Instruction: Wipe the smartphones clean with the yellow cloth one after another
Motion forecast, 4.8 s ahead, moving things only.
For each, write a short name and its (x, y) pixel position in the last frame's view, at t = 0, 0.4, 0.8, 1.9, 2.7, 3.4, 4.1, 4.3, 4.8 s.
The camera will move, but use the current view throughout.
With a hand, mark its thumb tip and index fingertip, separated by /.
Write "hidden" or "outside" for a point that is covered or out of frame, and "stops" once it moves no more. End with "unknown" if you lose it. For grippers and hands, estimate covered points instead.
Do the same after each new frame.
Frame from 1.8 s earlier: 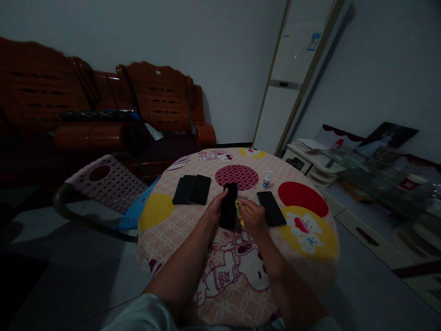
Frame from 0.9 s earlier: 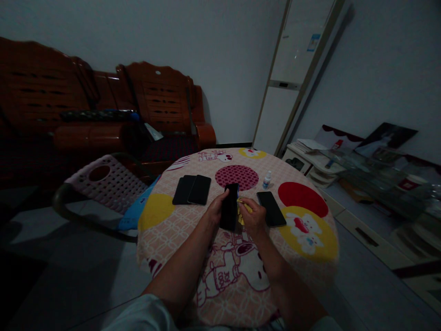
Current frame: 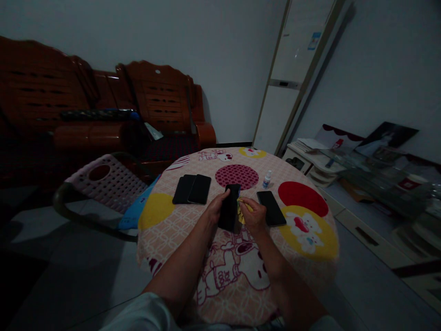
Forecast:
left hand: (231, 191)/(237, 198) (230, 191)/(236, 199) (231, 192)/(236, 199) (230, 192)/(235, 199) (224, 188)/(236, 190) (234, 191)/(234, 196) (241, 197)/(241, 191) (241, 197)/(241, 190) (215, 188)/(229, 192)
right hand: (241, 203)/(238, 199) (240, 204)/(236, 201) (241, 203)/(237, 200) (241, 203)/(237, 200) (243, 202)/(239, 199) (236, 207)/(230, 204) (248, 200)/(243, 196) (247, 201)/(243, 196) (241, 204)/(235, 201)

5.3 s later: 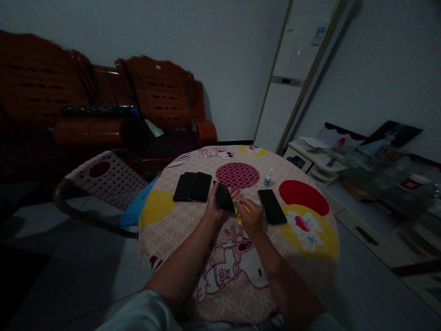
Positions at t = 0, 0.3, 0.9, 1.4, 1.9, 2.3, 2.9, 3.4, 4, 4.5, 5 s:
black smartphone with blue edges: (225, 198) (223, 195) (225, 195) (225, 194) (224, 194) (224, 194) (224, 194) (224, 194) (225, 193) (229, 198) (248, 206)
yellow cloth: (238, 212) (235, 213) (230, 216) (228, 216) (227, 218) (227, 218) (231, 216) (232, 215) (228, 217) (276, 200) (285, 202)
left hand: (216, 184)/(231, 186) (212, 186)/(227, 184) (213, 186)/(228, 186) (212, 186)/(227, 186) (213, 187)/(226, 186) (213, 186)/(226, 186) (213, 186)/(224, 186) (213, 186)/(224, 185) (213, 186)/(224, 185) (219, 186)/(231, 188) (243, 194)/(246, 196)
right hand: (239, 203)/(234, 200) (236, 205)/(231, 203) (231, 209)/(225, 205) (230, 208)/(225, 205) (228, 209)/(224, 207) (229, 209)/(224, 207) (232, 207)/(228, 204) (234, 206)/(229, 204) (230, 209)/(225, 207) (282, 191)/(281, 189) (289, 192)/(289, 192)

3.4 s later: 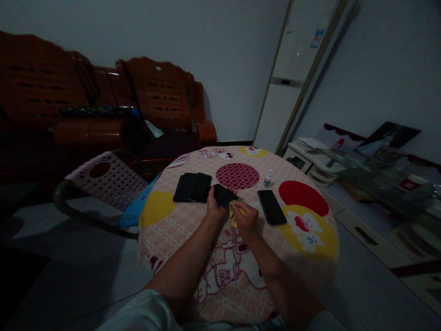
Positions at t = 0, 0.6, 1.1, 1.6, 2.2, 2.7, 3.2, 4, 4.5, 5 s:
black smartphone with blue edges: (224, 195) (225, 194) (229, 198) (248, 206) (229, 188) (232, 185) (268, 203) (272, 206) stops
yellow cloth: (233, 215) (228, 218) (276, 201) (285, 203) (249, 212) (249, 217) (249, 217) (249, 217) (249, 217) (236, 217)
left hand: (213, 187)/(224, 186) (213, 187)/(225, 186) (219, 187)/(231, 189) (243, 195)/(246, 197) (226, 185)/(224, 182) (226, 183)/(224, 181) (259, 200)/(257, 193) (271, 211)/(274, 201) (271, 208)/(273, 198) (206, 187)/(197, 176)
right hand: (234, 207)/(230, 204) (230, 210)/(225, 207) (282, 192)/(281, 190) (289, 193)/(288, 193) (245, 201)/(243, 201) (257, 193)/(255, 189) (272, 197)/(272, 192) (274, 202)/(276, 202) (274, 200)/(274, 199) (236, 208)/(242, 203)

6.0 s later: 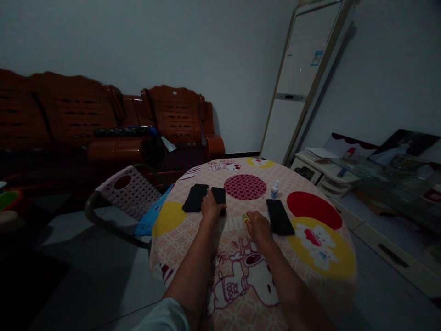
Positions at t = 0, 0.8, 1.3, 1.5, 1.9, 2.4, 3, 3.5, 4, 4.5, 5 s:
yellow cloth: (246, 219) (250, 215) (251, 218) (254, 218) (256, 218) (258, 216) (265, 214) (262, 216) (260, 217) (267, 214) (250, 224)
black smartphone with teal back: (218, 200) (236, 198) (252, 211) (252, 213) (253, 216) (252, 217) (251, 214) (251, 212) (249, 212) (254, 219) (251, 213)
left hand: (224, 205)/(210, 190) (226, 191)/(243, 195) (245, 198)/(256, 210) (246, 199)/(258, 210) (249, 201)/(261, 216) (249, 203)/(263, 219) (245, 200)/(261, 215) (244, 200)/(258, 215) (243, 198)/(257, 214) (250, 204)/(264, 224) (244, 198)/(254, 212)
right hand: (248, 221)/(247, 219) (251, 212)/(247, 207) (252, 211)/(248, 206) (255, 209)/(252, 204) (258, 209)/(255, 204) (260, 207)/(256, 203) (267, 206)/(263, 203) (260, 208)/(256, 205) (259, 209)/(254, 207) (269, 206)/(266, 201) (247, 215)/(241, 212)

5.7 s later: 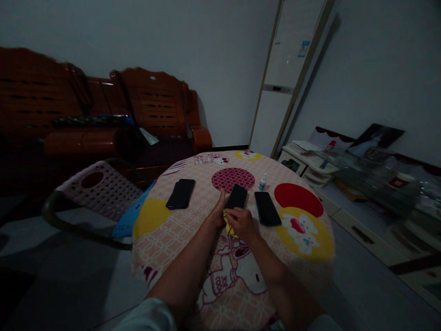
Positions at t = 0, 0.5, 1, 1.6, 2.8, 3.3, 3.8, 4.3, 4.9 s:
yellow cloth: (229, 224) (237, 220) (244, 214) (244, 214) (242, 215) (242, 214) (255, 207) (262, 210) (257, 207)
black smartphone with teal back: (235, 202) (229, 199) (235, 204) (240, 209) (236, 204) (238, 209) (242, 214) (245, 206) (246, 206)
left hand: (224, 189)/(240, 199) (221, 188)/(236, 194) (229, 190)/(242, 199) (234, 193)/(248, 204) (227, 189)/(241, 196) (233, 194)/(245, 202) (244, 211)/(250, 208) (245, 218)/(252, 201) (246, 223)/(255, 209)
right hand: (228, 215)/(222, 213) (236, 210)/(231, 208) (245, 205)/(240, 202) (245, 204)/(240, 201) (244, 205)/(239, 202) (245, 204)/(240, 200) (259, 199)/(256, 194) (263, 198)/(261, 195) (263, 197)/(260, 194)

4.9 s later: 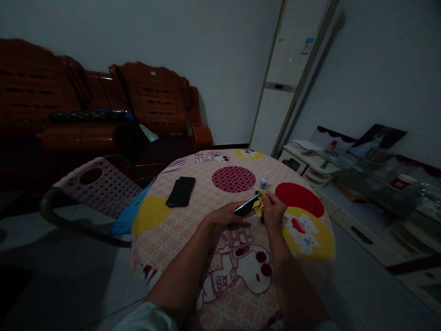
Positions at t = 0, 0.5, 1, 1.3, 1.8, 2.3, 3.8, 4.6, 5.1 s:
yellow cloth: (258, 206) (256, 206) (259, 205) (261, 205) (258, 206) (261, 205) (244, 212) (247, 208) (256, 205)
black smartphone with teal back: (247, 205) (245, 204) (242, 207) (244, 206) (246, 204) (245, 206) (237, 197) (238, 206) (243, 209)
left hand: (247, 222)/(256, 209) (247, 220)/(254, 208) (246, 211)/(250, 205) (247, 209)/(250, 205) (249, 206)/(250, 202) (247, 204)/(250, 205) (238, 194)/(240, 195) (239, 193)/(247, 202) (250, 203)/(253, 199)
right hand: (264, 196)/(261, 193) (262, 196)/(258, 194) (263, 197)/(260, 196) (264, 197)/(262, 197) (261, 198)/(259, 199) (265, 197)/(262, 198) (247, 201)/(244, 203) (252, 200)/(248, 194) (261, 197)/(257, 191)

